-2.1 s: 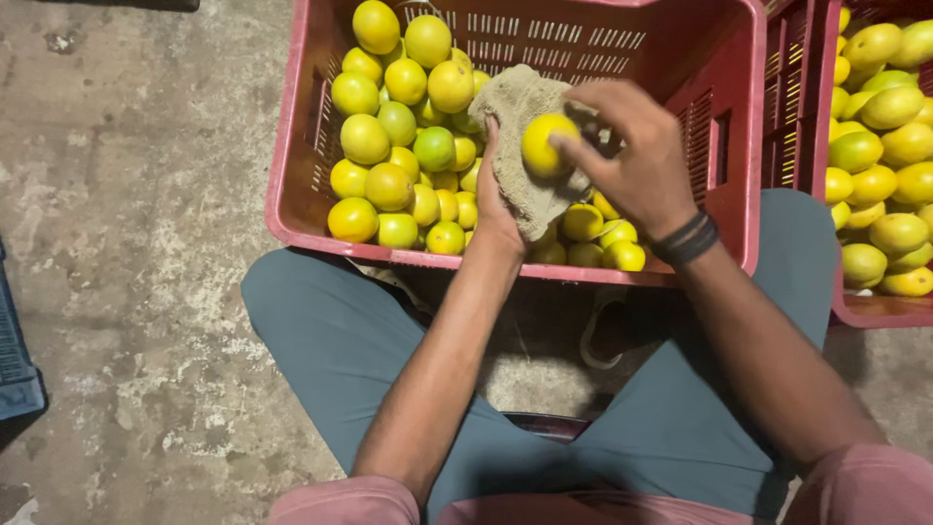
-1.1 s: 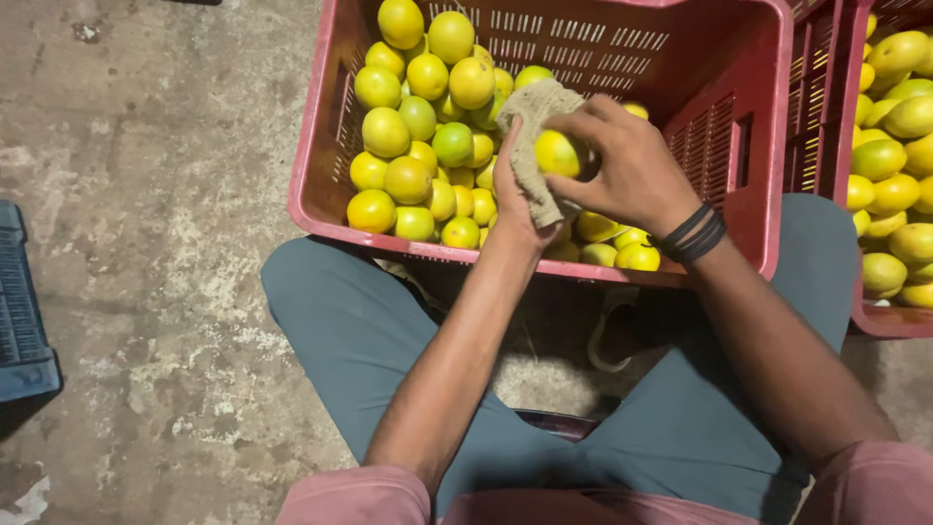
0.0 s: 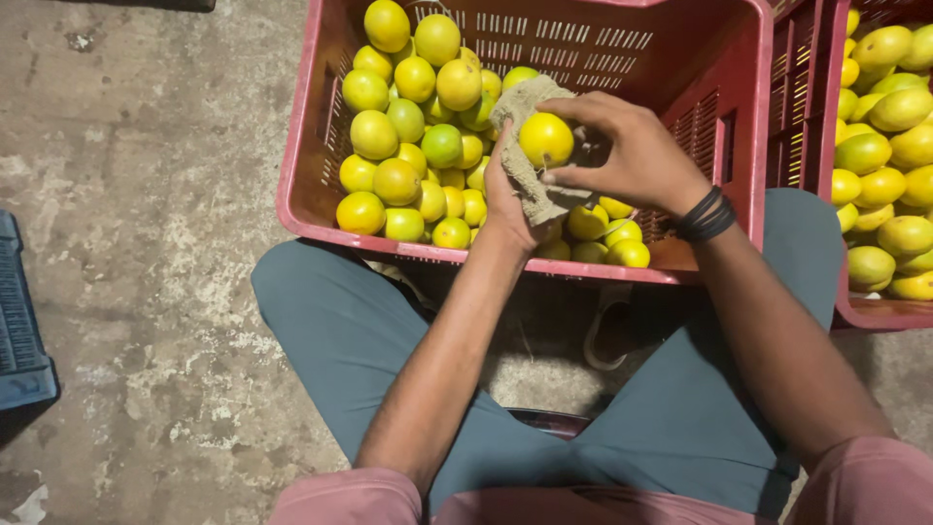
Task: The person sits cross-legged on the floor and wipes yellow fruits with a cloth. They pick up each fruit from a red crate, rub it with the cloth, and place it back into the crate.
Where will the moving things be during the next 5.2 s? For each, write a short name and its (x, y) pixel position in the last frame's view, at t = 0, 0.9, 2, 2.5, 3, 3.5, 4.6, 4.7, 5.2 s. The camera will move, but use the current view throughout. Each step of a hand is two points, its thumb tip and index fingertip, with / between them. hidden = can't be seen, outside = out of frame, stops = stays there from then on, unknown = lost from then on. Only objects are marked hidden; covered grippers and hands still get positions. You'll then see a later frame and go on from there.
beige cloth: (528, 149) (524, 141) (524, 133) (535, 141) (530, 123) (542, 143) (549, 159) (560, 163) (542, 146)
yellow citrus fruit: (547, 140) (545, 152) (551, 155) (614, 177) (547, 168) (577, 96) (576, 109) (588, 90) (589, 121)
left hand: (507, 114)/(566, 110) (508, 131)/(554, 123) (507, 125)/(548, 118) (494, 125)/(534, 106) (492, 119)/(545, 105) (516, 127)/(558, 117) (535, 132)/(572, 126) (537, 137)/(571, 132) (514, 128)/(556, 110)
right hand: (549, 170)/(546, 109) (551, 187)/(553, 123) (547, 195)/(547, 124) (618, 213)/(605, 128) (544, 192)/(535, 135) (556, 134)/(573, 63) (573, 143)/(583, 73) (569, 131)/(592, 62) (578, 158)/(597, 78)

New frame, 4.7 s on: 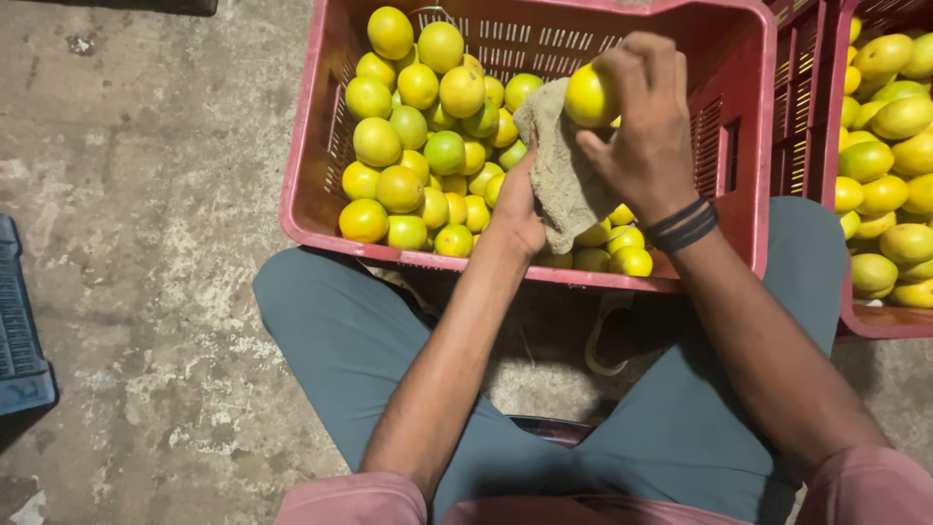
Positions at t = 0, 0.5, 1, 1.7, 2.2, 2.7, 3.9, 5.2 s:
beige cloth: (561, 168) (544, 151) (505, 126) (434, 96) (507, 133) (524, 153) (527, 166) (523, 146)
yellow citrus fruit: (590, 96) (591, 127) hidden hidden hidden hidden hidden hidden
yellow citrus fruit: hidden hidden hidden (544, 228) (602, 123) (546, 191) (556, 151) (550, 146)
left hand: (538, 142)/(573, 137) (516, 133)/(557, 115) (457, 118)/(495, 92) (409, 120)/(443, 88) (440, 118)/(495, 87) (487, 141)/(542, 126) (490, 144)/(546, 122) (484, 135)/(538, 112)
right hand: (571, 137)/(595, 69) (580, 164)/(599, 85) outside (548, 248)/(529, 217) (595, 156)/(601, 94) (557, 224)/(544, 161) (569, 161)/(584, 121) (576, 156)/(575, 114)

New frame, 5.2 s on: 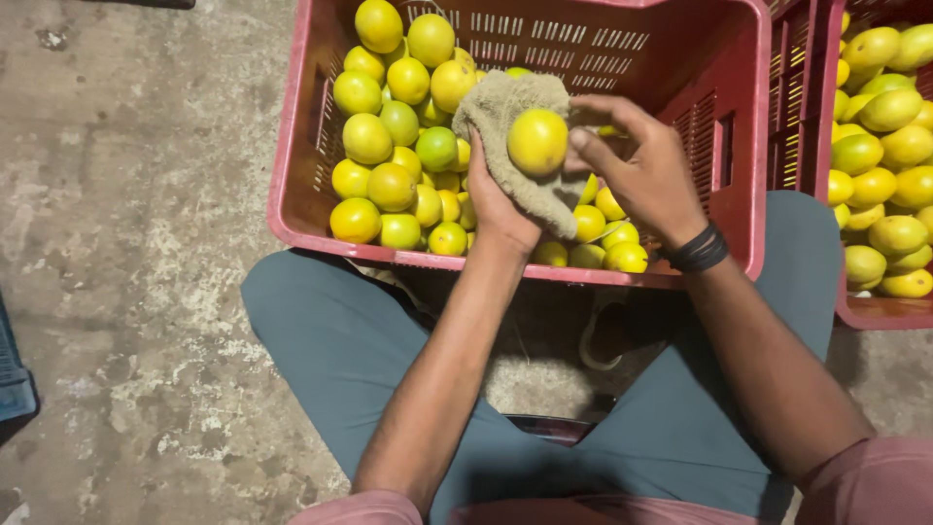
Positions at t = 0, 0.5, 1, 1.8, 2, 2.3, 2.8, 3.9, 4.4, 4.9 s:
beige cloth: (510, 143) (528, 127) (524, 141) (522, 140) (523, 149) (515, 135) (535, 166) (533, 136) (518, 132) (529, 163)
yellow citrus fruit: (538, 141) (546, 164) (546, 178) (547, 191) (560, 138) (544, 165) (565, 131) (564, 159) (551, 171) (554, 135)
left hand: (470, 132)/(524, 106) (484, 126)/(539, 108) (475, 132)/(534, 111) (470, 130)/(527, 108) (489, 130)/(536, 110) (480, 134)/(533, 115) (511, 134)/(552, 118) (496, 125)/(544, 108) (486, 128)/(532, 110) (494, 128)/(544, 110)
right hand: (564, 152)/(562, 109) (561, 164)/(570, 152) (546, 184)/(554, 137) (550, 188)/(546, 157) (544, 166)/(560, 104) (558, 204)/(549, 133) (557, 174)/(577, 99) (561, 185)/(575, 126) (544, 200)/(544, 135) (550, 172)/(564, 100)

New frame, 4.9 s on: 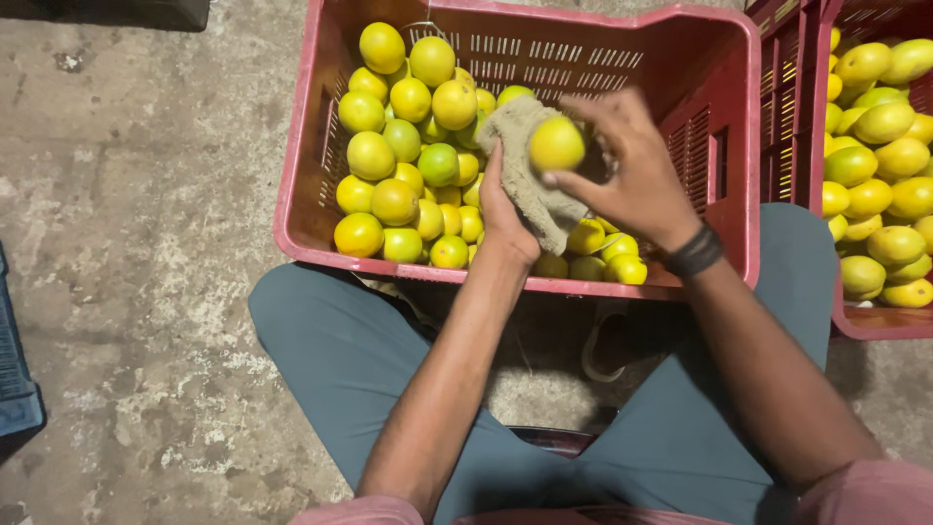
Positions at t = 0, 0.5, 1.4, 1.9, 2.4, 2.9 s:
beige cloth: (531, 172) (546, 173) (525, 150) (524, 158) (465, 140) (464, 134)
yellow citrus fruit: (555, 146) (591, 114) (556, 188) (901, 58) hidden hidden
left hand: (498, 138)/(546, 122) (503, 140)/(552, 122) (502, 142)/(544, 129) (469, 136)/(512, 113) (406, 129)/(444, 93) (403, 128)/(440, 91)
right hand: (552, 181)/(566, 112) (570, 155)/(606, 92) (554, 219)/(544, 149) (852, 71)/(898, 45) (892, 49)/(911, 28) (553, 162)/(558, 126)

